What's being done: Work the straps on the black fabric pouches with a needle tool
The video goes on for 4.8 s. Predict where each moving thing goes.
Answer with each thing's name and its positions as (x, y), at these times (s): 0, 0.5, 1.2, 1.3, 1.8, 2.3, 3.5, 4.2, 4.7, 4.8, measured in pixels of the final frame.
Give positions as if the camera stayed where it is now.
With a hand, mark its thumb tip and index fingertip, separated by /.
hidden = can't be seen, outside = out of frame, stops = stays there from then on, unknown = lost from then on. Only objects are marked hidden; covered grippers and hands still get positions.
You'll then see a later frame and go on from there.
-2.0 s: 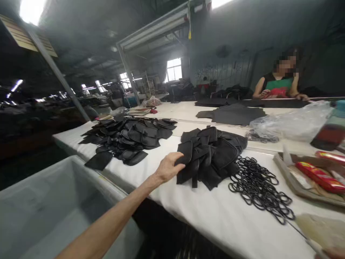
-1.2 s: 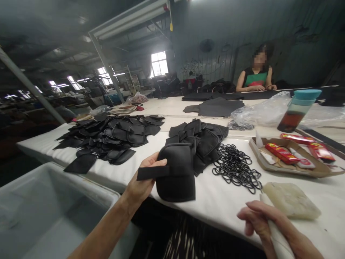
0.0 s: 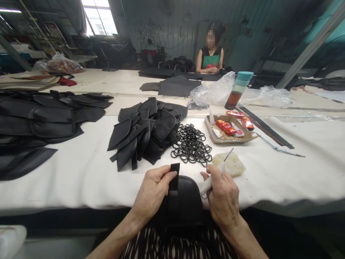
black fabric pouch with strap: (183, 201) (181, 203) (182, 203) (182, 203) (179, 203) (178, 203) (178, 207) (164, 186) (170, 190) (170, 191)
needle tool with white wrapped handle: (213, 177) (206, 164) (204, 159) (203, 159) (200, 160) (200, 161) (191, 173) (187, 194) (185, 229) (194, 219)
small black D-ring: hidden hidden (187, 162) (187, 162) (185, 167) hidden (174, 176) hidden hidden hidden
left hand: (178, 171)/(173, 185) (178, 171)/(179, 174) (182, 173)/(188, 173) (181, 173)/(188, 173) (180, 174)/(186, 177) (180, 175)/(185, 176) (174, 177)/(177, 169) (165, 175)/(173, 197) (175, 188)/(179, 196) (174, 189)/(180, 199)
right hand: (204, 173)/(202, 173) (207, 166)/(199, 168) (191, 158)/(196, 159) (191, 159)/(195, 159) (188, 162)/(194, 163) (186, 168)/(191, 164) (178, 174)/(184, 168) (180, 184)/(176, 183) (182, 218)/(170, 221) (183, 211)/(178, 209)

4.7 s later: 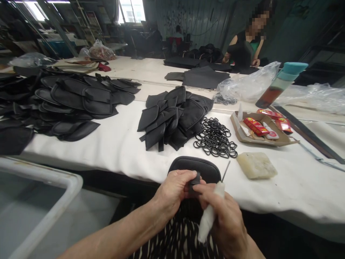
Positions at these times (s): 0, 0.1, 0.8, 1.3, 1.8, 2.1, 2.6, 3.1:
black fabric pouch with strap: (196, 173) (196, 174) (195, 182) (194, 182) (195, 181) (191, 168) (190, 162) (191, 161)
needle tool with white wrapped handle: (212, 209) (220, 203) (218, 200) (214, 199) (225, 191) (227, 176) (220, 160) (220, 160)
left hand: (200, 172)/(203, 180) (200, 173)/(204, 183) (202, 188)/(206, 198) (202, 189)/(205, 199) (198, 183)/(204, 193) (193, 178)/(198, 187) (192, 170)/(193, 174) (194, 169)/(193, 177)
right hand: (207, 199)/(197, 198) (208, 194)/(205, 190) (206, 191)/(210, 193) (205, 192)/(208, 196) (215, 185)/(221, 180) (209, 169)/(218, 170) (205, 159)/(213, 158) (206, 158)/(213, 158)

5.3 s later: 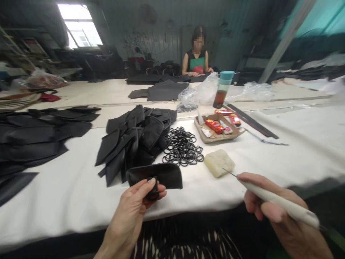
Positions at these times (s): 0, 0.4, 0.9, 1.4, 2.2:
needle tool with white wrapped handle: (272, 198) (266, 177) (253, 170) (249, 188) (194, 186)
right hand: (276, 209)/(242, 181) (241, 164)/(243, 179) (232, 159)/(235, 173) (235, 175)/(232, 181) (176, 178)/(175, 183)

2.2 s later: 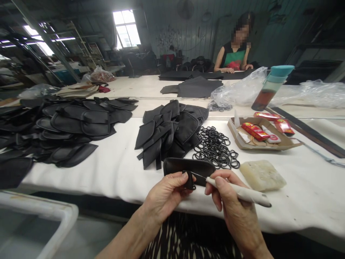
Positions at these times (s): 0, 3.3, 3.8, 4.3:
black fabric pouch with strap: (145, 134) (139, 134) (142, 130) (157, 168)
needle tool with white wrapped handle: (236, 191) hidden hidden (289, 240)
left hand: (192, 176)/(193, 178) (151, 137)/(150, 133) (138, 122)/(136, 119) (143, 152)/(153, 146)

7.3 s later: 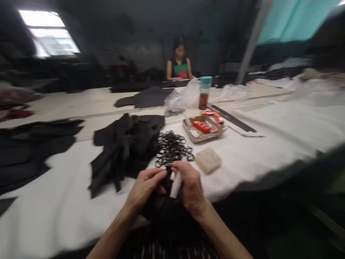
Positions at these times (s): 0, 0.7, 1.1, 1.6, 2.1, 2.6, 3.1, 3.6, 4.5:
black fabric pouch with strap: (163, 204) (160, 213) (158, 212) (154, 218) (154, 219) (156, 213) (146, 205) (145, 211) (143, 212)
needle tool with white wrapped handle: hidden (171, 189) (167, 194) (168, 197) (169, 184) (174, 182) (152, 245) (172, 219) (169, 225)
small black D-ring: hidden (161, 173) (157, 178) (154, 185) (151, 187) hidden hidden hidden hidden
left hand: (169, 171)/(170, 175) (162, 175)/(164, 179) (159, 184)/(160, 169) (156, 189)/(155, 177) (153, 188)/(153, 183) (146, 193)/(147, 203) (152, 196)/(156, 203) (148, 210)/(160, 217) (151, 211)/(163, 220)

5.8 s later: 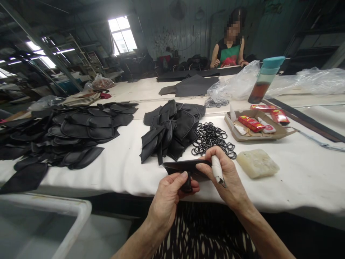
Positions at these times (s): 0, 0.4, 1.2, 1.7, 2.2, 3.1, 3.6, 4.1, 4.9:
black fabric pouch with strap: (187, 168) (187, 167) (187, 165) (190, 162) (197, 170) (195, 165) (194, 163) (194, 161) (197, 163)
needle tool with white wrapped handle: (217, 169) (216, 169) (215, 166) (296, 190) (234, 186) (226, 168) (340, 207) (318, 184) (320, 197)
left hand: (189, 172)/(194, 180) (190, 171)/(193, 180) (190, 170)/(190, 178) (187, 164)/(190, 168) (193, 180)/(198, 181) (198, 169)/(200, 172) (195, 168)/(199, 168) (195, 166)/(199, 164) (196, 167)/(200, 168)
right hand: (200, 163)/(207, 162) (200, 164)/(206, 162) (199, 161)/(206, 159) (273, 176)/(258, 165) (216, 169)/(218, 160) (210, 157)/(213, 157) (303, 188)/(278, 174) (282, 163)/(282, 177) (279, 173)/(270, 179)

